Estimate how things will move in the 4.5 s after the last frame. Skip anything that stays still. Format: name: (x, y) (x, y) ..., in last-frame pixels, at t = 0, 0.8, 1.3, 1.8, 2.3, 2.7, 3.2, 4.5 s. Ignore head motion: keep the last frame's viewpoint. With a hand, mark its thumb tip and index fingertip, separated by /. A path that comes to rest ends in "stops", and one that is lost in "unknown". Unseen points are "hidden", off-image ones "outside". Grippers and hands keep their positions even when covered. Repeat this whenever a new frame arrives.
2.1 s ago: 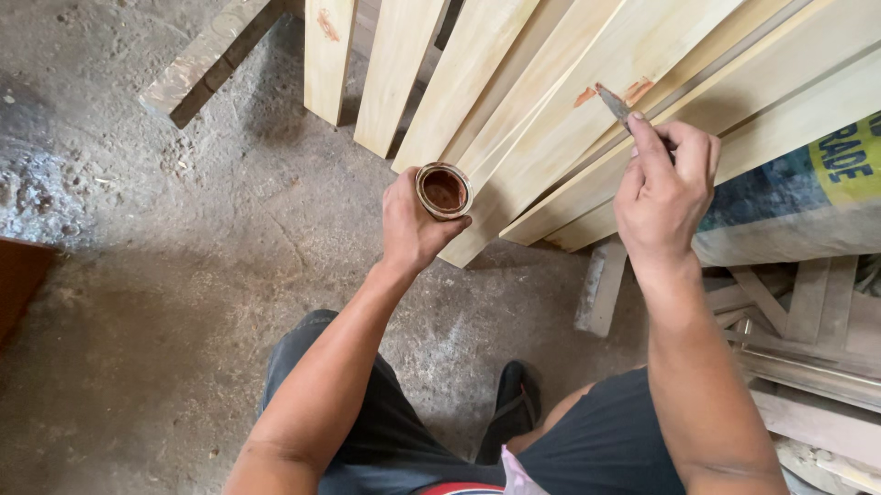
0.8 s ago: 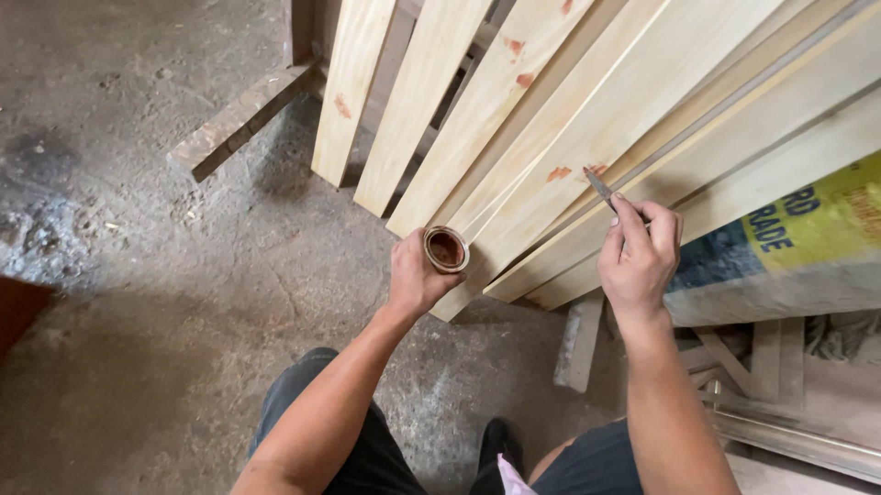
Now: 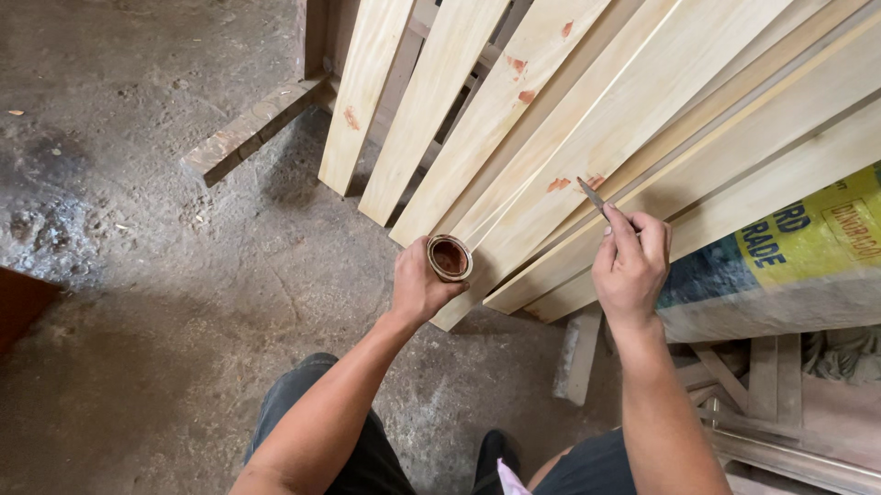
small open can of brown wood filler: (449, 258) (464, 264) (485, 275) (577, 293) (600, 282) (607, 281) (593, 245) (516, 239)
narrow putty knife: (599, 203) hidden hidden (604, 328) (616, 323) (618, 324) (605, 290) (536, 282)
long pale wooden plank with filler patches: (641, 94) (641, 94) (641, 94) (641, 94) (704, 106) (713, 100) (567, 107) (486, 131)
left hand: (466, 284)/(436, 243) (487, 292)/(452, 240) (496, 324)/(468, 239) (513, 310)/(475, 256) (510, 304)/(477, 266) (496, 303)/(477, 250) (441, 266)/(440, 247) (435, 259)/(412, 216)
right hand: (611, 229)/(608, 206) (489, 261)/(473, 266) (509, 273)/(497, 282) (617, 295)/(598, 297) (643, 286)/(620, 292) (650, 286)/(626, 289) (638, 247)/(613, 255) (541, 243)/(533, 249)

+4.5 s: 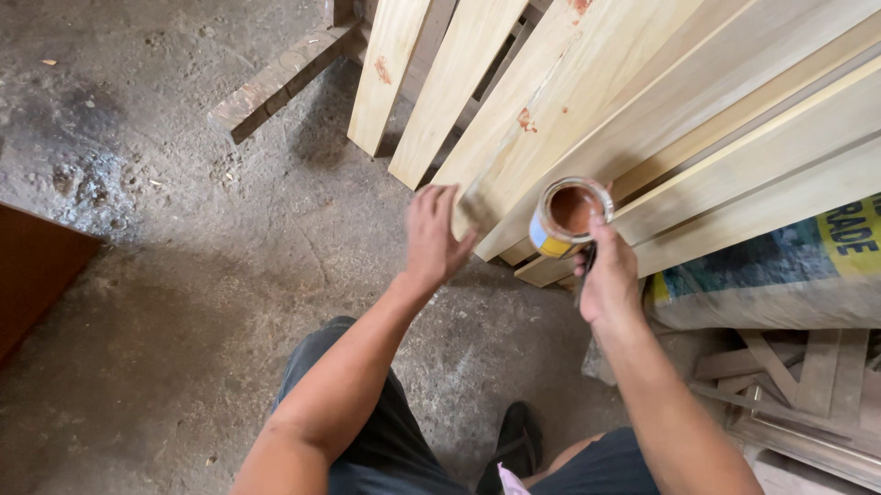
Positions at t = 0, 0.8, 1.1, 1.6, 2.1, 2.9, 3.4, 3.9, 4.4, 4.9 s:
small open can of brown wood filler: (569, 217) (403, 192) (402, 197) (404, 195) (402, 192) (405, 193) (415, 192) (438, 205) (444, 203) (474, 228)
narrow putty knife: (586, 264) (557, 164) (539, 128) (498, 147) (496, 178) (475, 224) (478, 225) (519, 187) (526, 182) (528, 197)
left hand: (480, 232)/(459, 186) (432, 219)/(384, 178) (426, 223)/(383, 184) (428, 221)/(383, 181) (428, 218)/(383, 179) (430, 219)/(386, 181) (438, 216)/(401, 178) (456, 231)/(423, 192) (465, 233)/(426, 187) (495, 254)/(453, 201)
right hand: (597, 223)/(587, 229) (564, 194)/(563, 167) (556, 168)/(547, 141) (529, 177)/(516, 150) (520, 209)/(508, 194) (499, 241)/(483, 230) (506, 238)/(497, 228) (538, 213)/(529, 194) (552, 210)/(544, 190) (553, 230)/(547, 210)

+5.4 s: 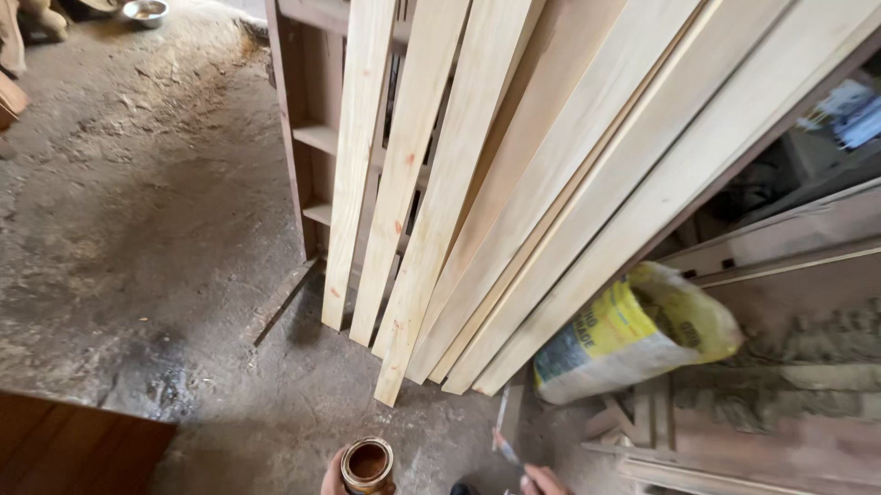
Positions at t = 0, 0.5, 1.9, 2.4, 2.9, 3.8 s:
small open can of brown wood filler: (368, 466) (349, 426) (386, 185) (345, 161) (330, 127) (364, 126)
narrow putty knife: (508, 451) (620, 434) (532, 286) (505, 254) (515, 132) outside
left hand: (388, 468)/(360, 434) (377, 454)/(333, 398) (399, 207)/(384, 167) (356, 186)/(342, 143) (350, 153)/(330, 112) (372, 156)/(363, 99)
right hand: (518, 453)/(520, 443) (622, 434)/(626, 420) (546, 308)/(550, 299) (512, 269)/(517, 261) (524, 152)/(528, 132) (578, 25)/outside

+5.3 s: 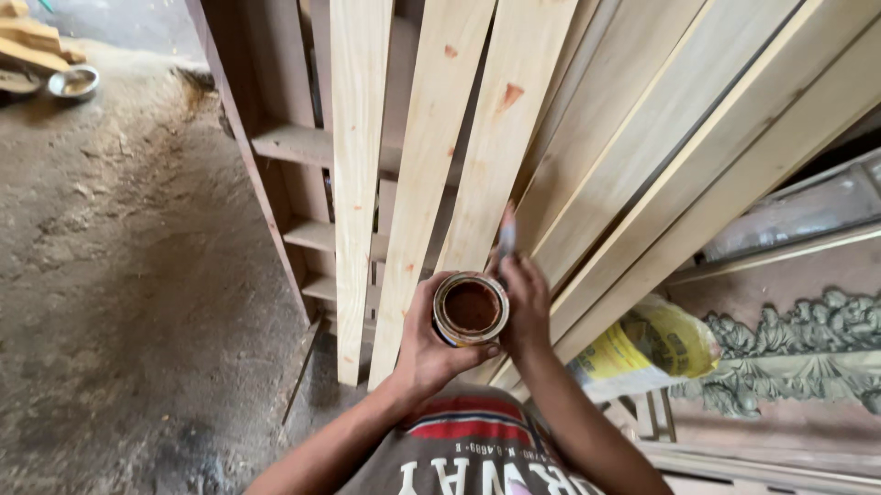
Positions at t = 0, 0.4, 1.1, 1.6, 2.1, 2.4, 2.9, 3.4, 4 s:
small open can of brown wood filler: (468, 309) (475, 300) (521, 329) (566, 356) (573, 369) (610, 393) (554, 424) (449, 391) (348, 378)
narrow putty knife: (508, 237) (522, 292) (547, 391) (583, 419) (588, 429) (624, 449) (548, 486) (451, 460) (406, 367)
long pale wooden plank with filler patches: (496, 151) (496, 151) (496, 151) (496, 151) (468, 181) (423, 163) (417, 182) stops
left hand: (495, 353)/(459, 277) (496, 342)/(446, 245) (530, 375)/(511, 272) (501, 283)/(452, 224) (481, 252)/(443, 238) (448, 227)/(407, 213) (435, 246)/(389, 191) (380, 427)/(383, 326) (344, 417)/(332, 317)
right hand: (511, 261)/(497, 263) (522, 299)/(486, 292) (551, 345)/(525, 326) (602, 364)/(590, 361) (609, 376)/(589, 379) (644, 408)/(626, 404) (592, 445)/(569, 437) (470, 412)/(473, 406) (372, 395)/(392, 369)

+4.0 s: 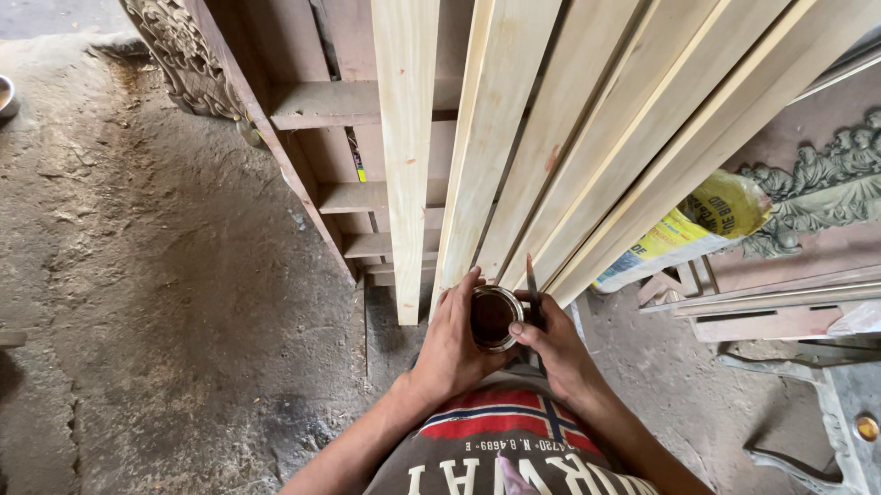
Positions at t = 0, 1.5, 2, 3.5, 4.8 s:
small open can of brown wood filler: (493, 318) (424, 298) (410, 299) (407, 296) (504, 272)
narrow putty knife: (533, 293) (550, 25) (547, 153) (573, 145) (649, 231)
left hand: (513, 351)/(474, 267) (457, 309)/(385, 272) (444, 306)/(372, 271) (439, 304)/(373, 264) (529, 289)/(479, 230)
right hand: (516, 326)/(515, 299) (588, 49)/(564, 35) (567, 167)/(557, 153) (587, 160)/(576, 142) (658, 244)/(659, 230)

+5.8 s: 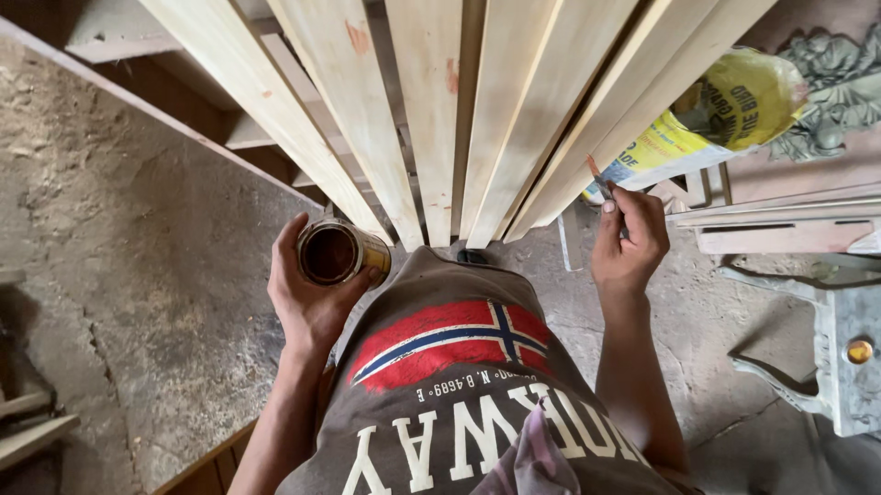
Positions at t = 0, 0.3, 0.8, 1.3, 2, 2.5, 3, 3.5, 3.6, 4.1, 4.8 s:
small open can of brown wood filler: (343, 254) (342, 257) (347, 264) (347, 265) (335, 271) (334, 271) (329, 271) stops
narrow putty knife: (604, 188) (593, 176) (575, 170) (558, 175) (543, 182) (542, 181) (537, 182) (532, 182) (531, 182) (528, 183) (523, 182)
left hand: (372, 270)/(303, 216) (377, 273)/(302, 219) (379, 280)/(306, 228) (380, 280)/(307, 231) (372, 282)/(292, 239) (371, 282)/(293, 237) (367, 284)/(289, 238) stops
right hand: (611, 201)/(613, 186) (603, 188)/(605, 173) (586, 181)/(586, 168) (570, 184)/(568, 170) (553, 189)/(553, 175) (554, 192)/(551, 176) (548, 191)/(544, 174) (542, 192)/(539, 176) (541, 192)/(538, 176) (540, 192)/(536, 177) (534, 190)/(530, 175)

